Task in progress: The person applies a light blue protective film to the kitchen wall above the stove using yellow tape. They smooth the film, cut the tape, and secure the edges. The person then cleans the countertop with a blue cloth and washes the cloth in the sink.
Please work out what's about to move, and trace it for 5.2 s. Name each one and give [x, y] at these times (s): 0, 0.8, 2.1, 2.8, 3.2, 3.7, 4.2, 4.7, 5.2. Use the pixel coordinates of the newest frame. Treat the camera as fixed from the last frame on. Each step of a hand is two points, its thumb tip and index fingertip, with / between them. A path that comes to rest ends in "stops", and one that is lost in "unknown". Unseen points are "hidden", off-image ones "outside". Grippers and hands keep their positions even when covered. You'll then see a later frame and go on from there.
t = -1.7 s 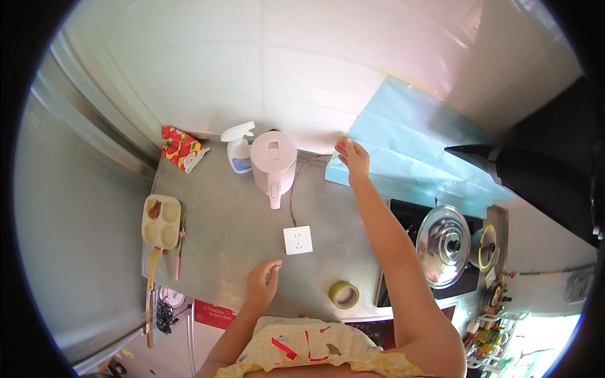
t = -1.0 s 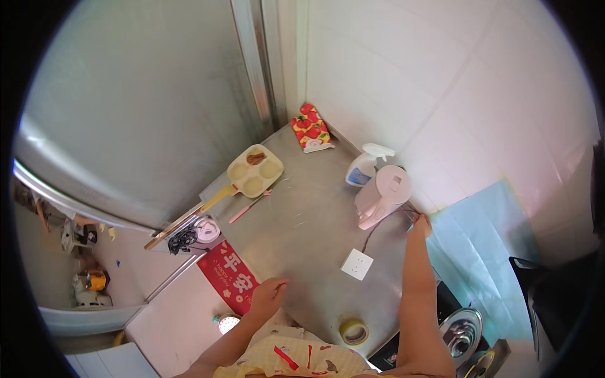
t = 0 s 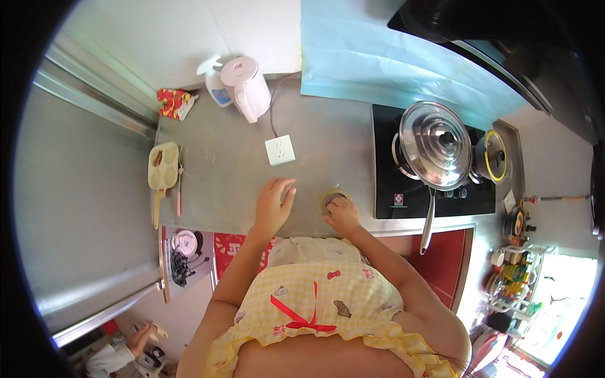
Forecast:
yellow tape roll: [335, 199] [333, 206] [426, 142] [350, 200] stops
strip of clear yellowish tape: hidden hidden hidden [269, 153] [283, 116] [305, 19] outside outside [297, 3]
left hand: [292, 190]/[292, 181] [307, 185]/[305, 182] [134, 366]/[133, 349] [239, 99]/[246, 98] [271, 98]/[276, 98] [302, 50]/[305, 44] [321, 28]/[311, 21] [321, 27]/[310, 20] [316, 29]/[309, 25]
right hand: [325, 215]/[329, 209] [350, 238]/[348, 229] [425, 157]/[433, 158] [291, 178]/[283, 170] [293, 137]/[287, 129] [317, 2]/outside outside outside outside

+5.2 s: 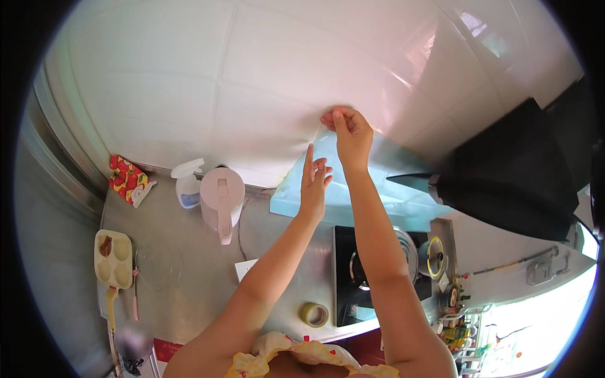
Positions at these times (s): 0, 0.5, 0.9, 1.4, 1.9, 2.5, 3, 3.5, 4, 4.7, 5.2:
pink electric kettle: [222, 200] [222, 200] [222, 200] [222, 200] [222, 200] [222, 200] [219, 216] [105, 189] [111, 187] [107, 199] [110, 200]
white spray bottle with blue label: [188, 187] [188, 187] [188, 187] [188, 187] [188, 187] [188, 187] [188, 187] [188, 187] [188, 187] [188, 187] [176, 178]
left hand: [321, 164]/[309, 150] [276, 262]/[283, 256] [228, 292]/[236, 284] [240, 299]/[235, 290] [246, 283]/[246, 258] [248, 272]/[237, 252] [222, 220]/[218, 218] [107, 205]/[107, 206] [109, 194]/[107, 202] [144, 199]/[117, 193] [176, 179]/[164, 173]
right hand: [338, 114]/[333, 113] [313, 149]/[309, 148] [340, 107]/[333, 107] [313, 137]/[311, 132] [290, 300]/[286, 297] [308, 332]/[305, 329] [291, 330]/[289, 327] [291, 333]/[289, 330] [291, 334]/[288, 331] [290, 340]/[288, 336] [308, 338]/[312, 329]

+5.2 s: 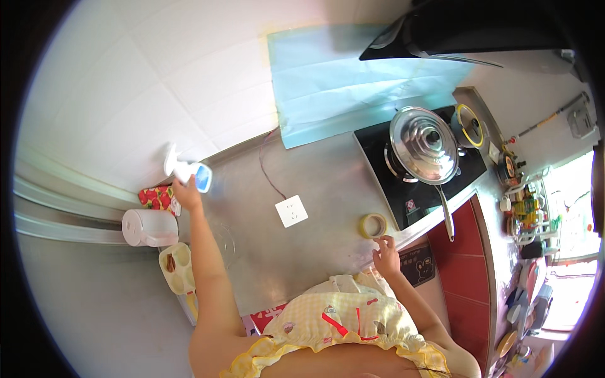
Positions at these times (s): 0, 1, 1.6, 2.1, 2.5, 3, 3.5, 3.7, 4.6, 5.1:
yellow tape roll: [372, 225] [370, 229] [379, 238] [498, 273] [519, 294] [519, 287] [505, 287] [503, 289] [514, 285] [519, 285]
left hand: [193, 175]/[181, 177] [315, 132]/[315, 120] [319, 154]/[315, 152] [488, 267]/[491, 253] [506, 304]/[517, 288] [505, 293]/[513, 286] [485, 292]/[489, 288] [485, 295]/[484, 290] [490, 290]/[493, 286] [494, 290]/[499, 284]
right hand: [376, 252]/[375, 241] [365, 249]/[364, 241] [374, 246]/[375, 240] [482, 284]/[487, 279] [496, 298]/[503, 291] [496, 288]/[504, 283] [481, 291]/[488, 283] [477, 291]/[485, 283] [481, 291]/[488, 284] [485, 289]/[494, 285]

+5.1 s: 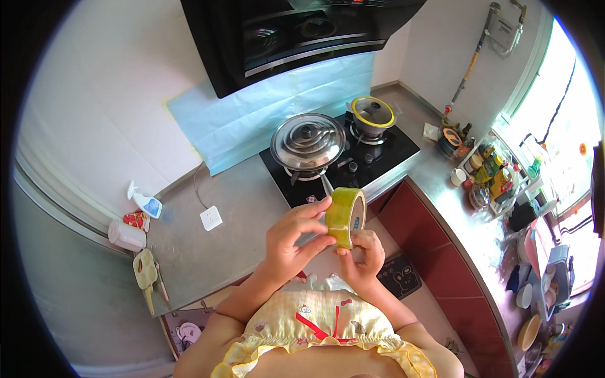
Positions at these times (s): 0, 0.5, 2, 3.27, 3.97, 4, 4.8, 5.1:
yellow tape roll: [346, 217] [368, 231] [433, 230] [434, 182] [429, 194] stops
strip of clear yellowish tape: hidden hidden [427, 196] [371, 52] [401, 79] [401, 80] [393, 79] [388, 85]
left hand: [331, 239]/[325, 227] [357, 245]/[356, 239] [402, 166]/[399, 165] [373, 50]/[367, 52] [397, 75]/[397, 70] [395, 74]/[396, 70] [386, 78]/[386, 75] [377, 72]/[375, 72]
right hand: [335, 245]/[352, 240] [365, 261]/[380, 257] [447, 231]/[459, 228] [429, 172]/[436, 173] [404, 85]/[407, 84] [404, 85]/[407, 83] [401, 78]/[405, 77] [400, 96]/[401, 98]

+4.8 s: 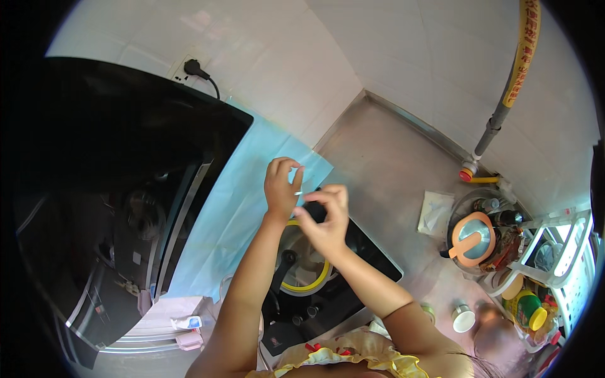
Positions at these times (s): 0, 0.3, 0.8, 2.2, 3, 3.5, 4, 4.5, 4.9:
strip of clear yellowish tape: [299, 193] [317, 172] [308, 158] [278, 123] [262, 113] [257, 110] stops
left hand: [301, 168]/[296, 167] [286, 156]/[284, 157] [284, 146]/[278, 144] [276, 141]/[268, 119] [267, 127]/[248, 105] [262, 122]/[238, 106] [263, 129]/[241, 111] [261, 139]/[245, 113] [261, 146]/[257, 114]
right hand: [298, 209]/[307, 199] [353, 180]/[357, 178] [333, 170]/[337, 164] [301, 140]/[305, 138] [287, 126]/[292, 127] [281, 127]/[287, 127] [281, 126]/[287, 125] [286, 135]/[286, 133] [276, 130]/[271, 129]

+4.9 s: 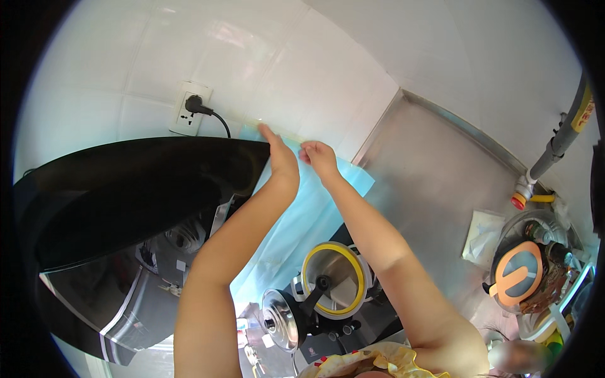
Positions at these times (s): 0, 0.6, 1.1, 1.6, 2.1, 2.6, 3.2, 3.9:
strip of clear yellowish tape: [284, 133] [262, 125] [253, 122] [245, 114] [246, 117] [245, 115] [274, 126] [310, 129]
left hand: [290, 167]/[281, 134] [322, 300]/[317, 293] [293, 332]/[293, 331] [307, 330]/[304, 325] [312, 330]/[309, 326] [312, 334]/[309, 333] [306, 334]/[306, 333] [293, 347]/[289, 341]
right hand: [306, 147]/[301, 146] [267, 131]/[262, 131] [249, 123]/[244, 126] [233, 112]/[229, 112] [234, 115]/[238, 111] [233, 112]/[248, 108] [273, 120]/[272, 121] [314, 154]/[316, 145]

